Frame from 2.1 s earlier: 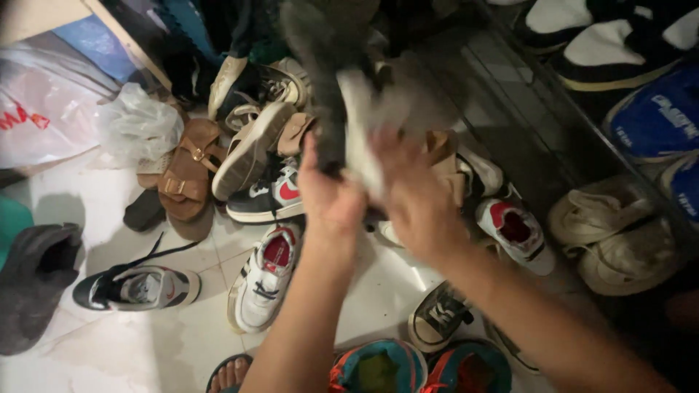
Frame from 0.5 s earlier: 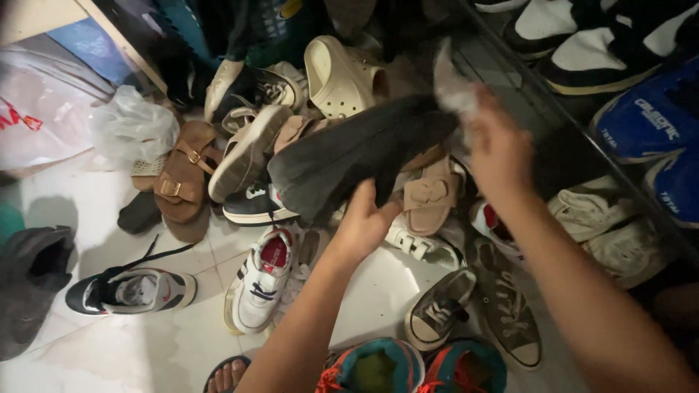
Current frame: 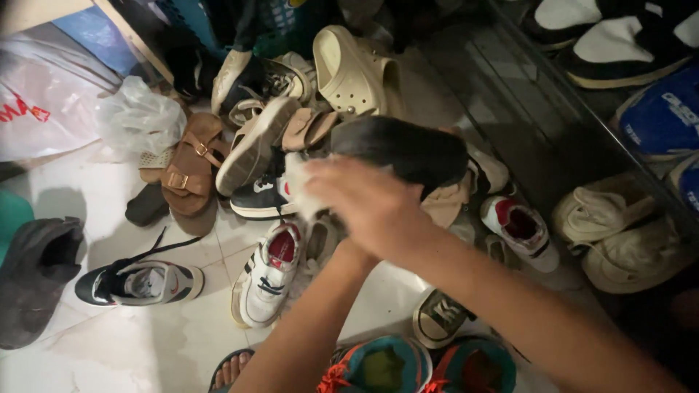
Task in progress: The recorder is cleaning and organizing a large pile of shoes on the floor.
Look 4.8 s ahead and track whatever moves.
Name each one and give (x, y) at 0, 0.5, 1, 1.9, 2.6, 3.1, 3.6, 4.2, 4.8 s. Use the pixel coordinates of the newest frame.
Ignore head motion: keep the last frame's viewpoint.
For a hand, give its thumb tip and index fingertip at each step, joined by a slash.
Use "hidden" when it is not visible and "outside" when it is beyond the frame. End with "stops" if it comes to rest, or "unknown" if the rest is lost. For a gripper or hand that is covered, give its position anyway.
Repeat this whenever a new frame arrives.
black slip-on shoe: (399, 151) (351, 226) (368, 200) stops
dark gray slip-on shoe: (39, 279) (39, 279) (39, 279) (5, 266) (98, 137) (337, 153) (511, 135) (388, 161) (341, 74)
off-white wiping cloth: (306, 186) (384, 156) (218, 159) (108, 213) (270, 94) (464, 78) (539, 38) (446, 55) (367, 127)
left hand: (419, 207)/(372, 171) (384, 189)/(381, 178) (175, 184)/(176, 172) (117, 239)/(113, 242) (231, 67)/(235, 74) (407, 102)/(401, 106) (431, 77)/(477, 98) (350, 89)/(431, 114) (426, 210)/(415, 126)
right hand: (341, 193)/(311, 181) (395, 144)/(396, 150) (242, 126)/(235, 126) (117, 184)/(111, 187) (283, 75)/(280, 64) (510, 56)/(482, 35) (509, 105)/(523, 54) (439, 110)/(445, 88) (433, 123)/(419, 114)

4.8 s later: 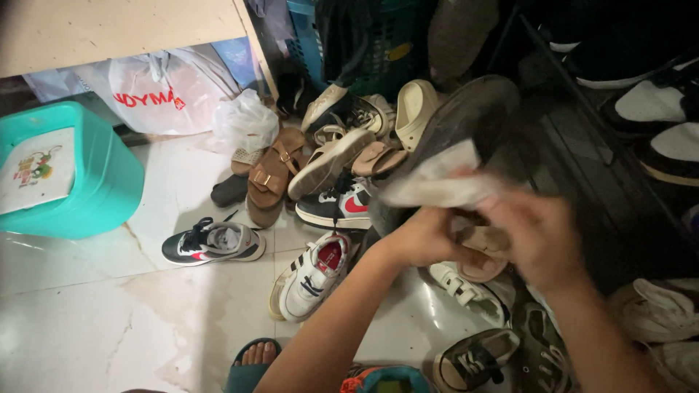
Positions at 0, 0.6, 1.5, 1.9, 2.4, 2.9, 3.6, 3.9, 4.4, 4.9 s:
dark gray slip-on shoe: (453, 136) (436, 174) (499, 117) (528, 148) (475, 48) (457, 40) (474, 56) (526, 106) (585, 100) (523, 145)
off-white wiping cloth: (439, 180) (430, 167) (586, 83) (581, 15) (543, 7) (571, 111) outside (560, 7) (494, 58) (456, 105)
left hand: (485, 268)/(484, 187) (479, 246)/(472, 212) (517, 173)/(503, 148) (480, 71)/(516, 84) (422, 20)/(455, 15) (407, 41)/(437, 20) (446, 52)/(480, 53) (540, 152)/(546, 125) (536, 159)/(543, 137) (530, 173)/(519, 152)
right hand: (506, 188)/(492, 178) (444, 192)/(433, 168) (618, 107)/(616, 85) (580, 88)/(605, 36) (573, 41)/(581, 1) (597, 118)/(573, 111) outside (549, 86)/(562, 35) (489, 120)/(483, 97) (522, 132)/(491, 105)

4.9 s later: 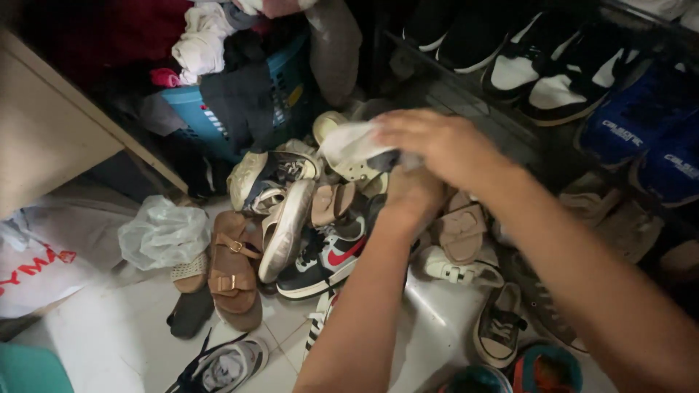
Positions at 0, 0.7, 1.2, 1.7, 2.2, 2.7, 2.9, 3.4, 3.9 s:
black slip-on shoe: (397, 267) (397, 267) (397, 267) (397, 267) (397, 267) (397, 267) (367, 270) (394, 248) (446, 238)
dark gray slip-on shoe: (421, 153) (448, 165) (438, 200) (383, 138) (406, 155) (395, 214) stops
off-white wiping cloth: (358, 144) (443, 208) (496, 248) (468, 211) (498, 179) hidden hidden hidden hidden
left hand: (433, 167)/(418, 152) (457, 91)/(470, 111) (431, 210)/(420, 179) (349, 141)/(369, 132) (401, 143)/(394, 158) (363, 227)/(358, 213) (351, 279)/(340, 251) (361, 197)/(348, 185) (438, 202)/(432, 179)
right hand: (417, 147)/(385, 135) (458, 139)/(470, 106) (457, 238)/(453, 187) (471, 156)/(458, 131) (504, 125)/(503, 137) (434, 249)/(433, 230) (434, 245)/(435, 235) (407, 216)/(414, 193) (431, 234)/(459, 191)

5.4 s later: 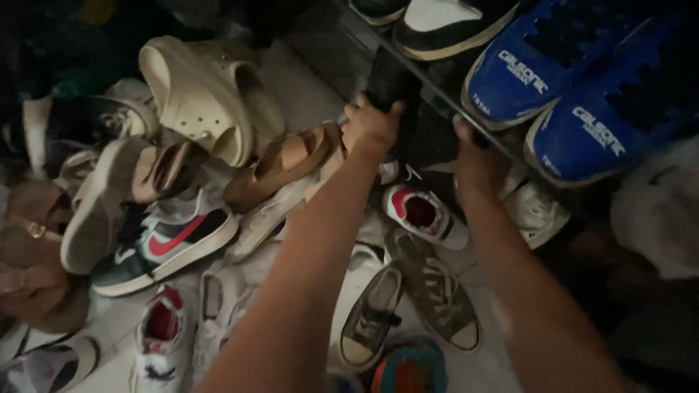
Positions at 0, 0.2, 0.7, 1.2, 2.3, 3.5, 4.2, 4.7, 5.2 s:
black slip-on shoe: (435, 122) (449, 118) (442, 132) (447, 129) (398, 134) stops
dark gray slip-on shoe: (391, 87) (404, 103) (407, 110) (410, 107) (354, 112) stops
off-white wiping cloth: (442, 168) (438, 166) (459, 160) (462, 175) (339, 239) (308, 177) (217, 229) (195, 181) hidden
black and gray Nike sneaker with red swoosh: (166, 249) (166, 249) (166, 249) (166, 249) (188, 220) (222, 206) (145, 165) (116, 161) (182, 209)
beige slide sandal: (336, 193) (336, 193) (336, 193) (336, 193) (314, 224) (270, 273) stops
left hand: (402, 105)/(360, 96) (413, 107)/(386, 82) (414, 139)/(404, 76) (414, 125)/(417, 84) (177, 216)/(194, 209) (236, 213)/(238, 172) (172, 131)/(164, 137) (136, 99)/(132, 107) (239, 186)/(232, 169)
right hand: (457, 119)/(482, 124) (448, 136)/(483, 124) (471, 133)/(481, 130) (478, 136)/(494, 131) (324, 230)/(323, 205) (268, 159)/(257, 149) (261, 208)/(214, 192) (248, 187)/(198, 161) (229, 215)/(214, 140)

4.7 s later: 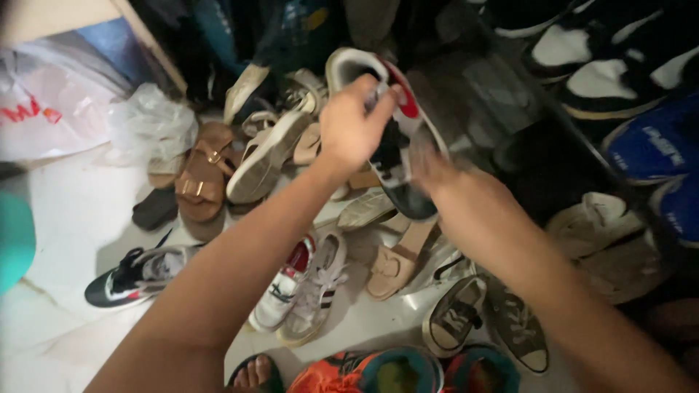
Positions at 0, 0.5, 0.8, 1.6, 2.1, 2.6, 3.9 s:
off-white wiping cloth: (413, 162) hidden hidden hidden hidden (461, 268) (513, 187)
black and gray Nike sneaker with red swoosh: (391, 131) (388, 184) (386, 185) (373, 188) (373, 178) stops
left hand: (398, 93)/(379, 96) (401, 176)/(396, 162) (406, 182)/(396, 175) (379, 179)/(402, 160) (431, 309)/(433, 295) (452, 282)/(464, 269) (513, 195)/(511, 184)
right hand: (452, 178)/(423, 148) (389, 196)/(400, 136) (406, 191)/(415, 157) (446, 214)/(447, 192) (464, 254)/(467, 241) (470, 250)/(469, 244) (524, 169)/(524, 156)

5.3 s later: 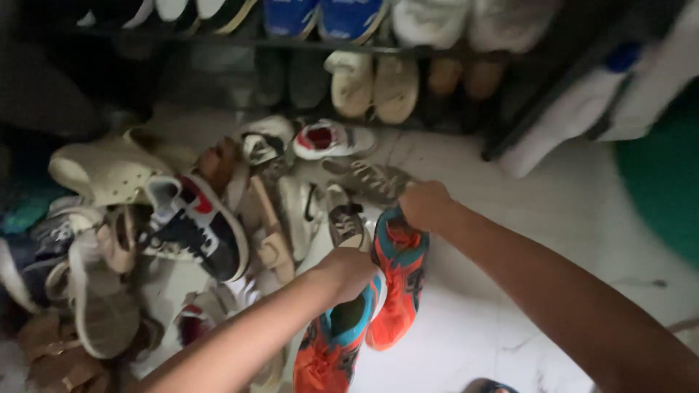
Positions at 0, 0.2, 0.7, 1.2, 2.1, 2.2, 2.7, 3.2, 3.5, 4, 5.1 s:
black slip-on shoe: (309, 79) (309, 79) (309, 79) (309, 79) (309, 79) (309, 79) (318, 93) (286, 86) (275, 93) (261, 83) (261, 83)
dark gray slip-on shoe: (270, 76) (270, 76) (270, 76) (270, 76) (270, 76) (270, 76) (278, 95) (245, 90) (236, 92) (221, 92) (234, 63)
orange and teal running shoe: (336, 333) (404, 290) (482, 216) (488, 201) (439, 202) stops
orange and teal running shoe: (398, 275) (459, 239) (541, 234) (539, 222) (503, 212) stops
cream lace-up sneaker: (351, 82) (351, 82) (351, 82) (351, 82) (351, 82) (351, 82) (371, 104) (339, 99) (329, 95) (311, 92) (309, 68)
cream lace-up sneaker: (395, 87) (395, 87) (395, 87) (395, 87) (395, 87) (395, 87) (416, 113) (384, 107) (373, 101) (355, 101) (350, 77)
left hand: (356, 277)/(360, 276) (392, 225)/(403, 221) (460, 182)/(451, 153) (495, 229)/(453, 172) (315, 106)/(297, 78) (313, 91)/(298, 66) (322, 87)/(308, 56) (293, 86)/(278, 59) (270, 69)/(238, 47) (243, 81)/(198, 69) (425, 92)/(420, 94)
right hand: (417, 213)/(418, 209) (472, 175)/(473, 172) (522, 169)/(530, 166) (531, 213)/(533, 178) (403, 109)/(410, 81) (393, 98)/(406, 76) (355, 81)/(374, 77) (346, 81)/(362, 89) (344, 80)/(359, 93) (337, 84)/(357, 108) (462, 112)/(486, 85)

